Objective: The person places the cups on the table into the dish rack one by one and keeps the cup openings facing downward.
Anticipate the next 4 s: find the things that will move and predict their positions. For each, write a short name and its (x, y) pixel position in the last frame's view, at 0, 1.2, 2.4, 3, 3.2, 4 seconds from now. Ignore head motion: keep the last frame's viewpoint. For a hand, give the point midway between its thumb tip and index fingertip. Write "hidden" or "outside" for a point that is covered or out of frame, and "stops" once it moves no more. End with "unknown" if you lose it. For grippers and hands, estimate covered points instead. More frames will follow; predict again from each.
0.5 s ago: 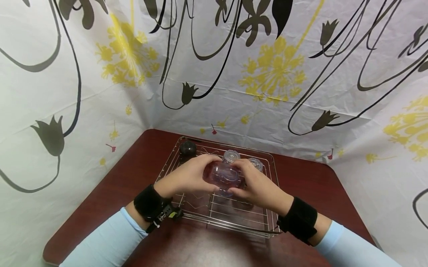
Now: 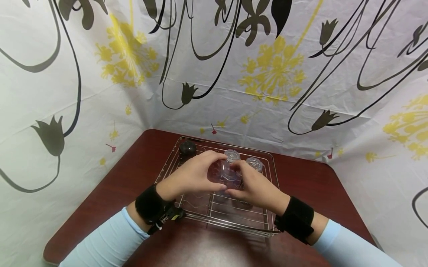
translucent purple cup: (223, 173) (188, 157) (183, 160) (184, 163) stops
left hand: (228, 173) (197, 157) (188, 162) stops
right hand: (231, 180) (272, 155) (289, 160) (290, 163) (290, 165) (290, 168)

